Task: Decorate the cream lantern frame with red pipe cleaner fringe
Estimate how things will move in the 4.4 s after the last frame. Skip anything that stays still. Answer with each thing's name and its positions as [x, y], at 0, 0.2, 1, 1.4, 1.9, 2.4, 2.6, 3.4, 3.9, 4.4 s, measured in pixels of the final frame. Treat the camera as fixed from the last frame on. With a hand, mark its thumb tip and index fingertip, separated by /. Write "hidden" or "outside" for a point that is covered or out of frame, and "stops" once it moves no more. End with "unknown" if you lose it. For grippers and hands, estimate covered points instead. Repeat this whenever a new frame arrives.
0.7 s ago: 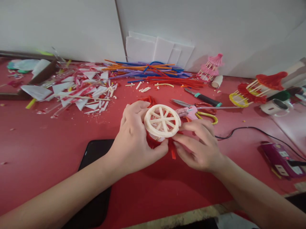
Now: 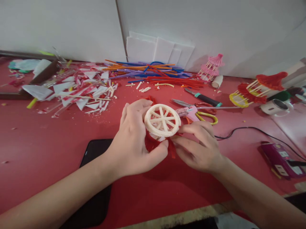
left hand: [162, 139]/[160, 110] [143, 110]/[146, 101] [142, 108]/[136, 100] [165, 146]/[158, 111] [168, 147]/[157, 110] [164, 143]/[157, 112] [163, 142]/[156, 111] [156, 138]/[153, 145] [154, 134]/[151, 139] [153, 134]/[150, 140]
right hand: [178, 143]/[173, 140] [178, 142]/[173, 139] [177, 144]/[173, 140] [175, 140]/[172, 138] [175, 141]/[171, 141] [175, 139]/[173, 141] stops

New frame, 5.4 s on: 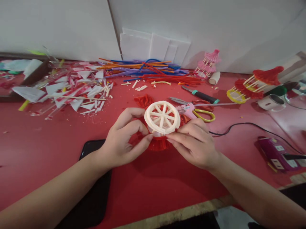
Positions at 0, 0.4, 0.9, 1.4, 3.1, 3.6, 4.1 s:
cream lantern frame with red fringe: [162, 122] [163, 121] [164, 121] [164, 120] [144, 120] stops
pink hot glue gun: [187, 109] [187, 109] [187, 109] [187, 109] hidden [197, 142] [193, 136]
left hand: [150, 134]/[146, 138] [150, 134]/[150, 135] [152, 132]/[149, 133] [152, 135]/[149, 134] [139, 145]/[152, 91] [146, 143]/[152, 98] [146, 143]/[152, 99]
right hand: [173, 138]/[167, 137] [175, 133]/[172, 135] [175, 134]/[172, 136] [180, 130]/[178, 131] unknown

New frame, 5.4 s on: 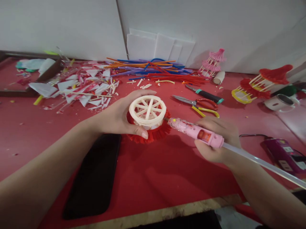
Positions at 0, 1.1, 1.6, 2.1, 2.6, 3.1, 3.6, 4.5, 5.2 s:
cream lantern frame with red fringe: [148, 116] [148, 116] [151, 113] [160, 116] [163, 118] [163, 118] [163, 117] [162, 118] [155, 114]
pink hot glue gun: [197, 132] [202, 138] [200, 118] [192, 131] [192, 131] [192, 131] hidden hidden [186, 130]
left hand: [148, 139]/[158, 97] [147, 138]/[156, 96] [143, 131]/[150, 94] [151, 120]/[154, 99] [154, 118]/[158, 102] [146, 127]/[147, 95] [162, 138]/[154, 104] [164, 135]/[154, 111] [157, 128]/[143, 106]
right hand: [198, 134]/[196, 134] [202, 136]/[205, 140] [203, 124]/[199, 115] [187, 132]/[186, 130] [178, 127]/[179, 129] [180, 132]/[173, 131] [183, 135]/[175, 129] [181, 138]/[174, 132] [200, 133]/[188, 120]

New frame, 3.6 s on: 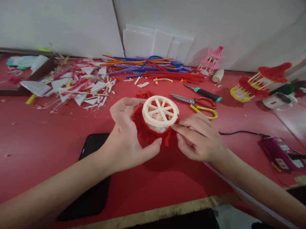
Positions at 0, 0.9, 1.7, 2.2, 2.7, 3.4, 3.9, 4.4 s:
cream lantern frame with red fringe: [160, 117] [159, 118] [152, 113] [150, 111] stops
pink hot glue gun: hidden hidden [184, 129] [190, 106] [201, 95] [219, 88] [207, 100] [206, 103]
left hand: [159, 138]/[150, 103] [161, 135]/[150, 110] [154, 128]/[139, 105] [151, 125]/[138, 104] [151, 126]/[136, 103] [149, 126]/[134, 102] [167, 166]/[176, 163] [169, 162]/[186, 158]
right hand: [180, 135]/[172, 129] [179, 138]/[171, 132] [198, 132]/[186, 119] [194, 118]/[193, 107] [197, 110]/[202, 100] [204, 104]/[215, 95] [194, 121]/[205, 107] [190, 125]/[198, 120]

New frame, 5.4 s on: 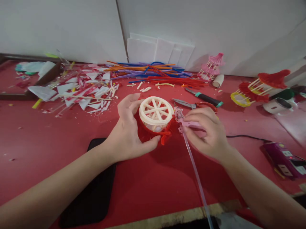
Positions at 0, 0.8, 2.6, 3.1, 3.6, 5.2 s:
cream lantern frame with red fringe: [156, 116] [161, 121] [152, 126] [146, 134] [147, 135] [148, 135]
pink hot glue gun: [184, 122] [182, 120] [182, 120] [182, 120] [182, 120] [222, 114]
left hand: [159, 136]/[147, 101] [162, 138]/[158, 108] [135, 138]/[146, 104] [139, 47]/[161, 114] [160, 74]/[162, 126] [154, 78]/[161, 128]
right hand: [186, 129]/[184, 123] [178, 133]/[173, 135] [183, 141]/[168, 134] [181, 141]/[165, 134] [182, 141]/[166, 134] [209, 121]/[205, 124]

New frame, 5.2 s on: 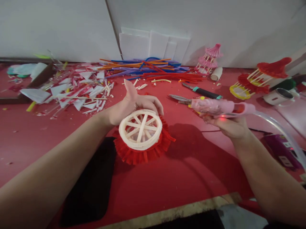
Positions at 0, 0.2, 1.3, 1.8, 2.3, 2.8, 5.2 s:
cream lantern frame with red fringe: [141, 134] [141, 134] [141, 133] [141, 134] [142, 133] [142, 127] [155, 116]
pink hot glue gun: [219, 107] [216, 110] [196, 127] [196, 127] [198, 128] [198, 131] [203, 128]
left hand: [141, 71]/[156, 126] [138, 72]/[156, 126] [139, 74]/[157, 120] [145, 64]/[156, 116] [154, 151]/[119, 113] [147, 141]/[130, 110] [155, 131]/[148, 105]

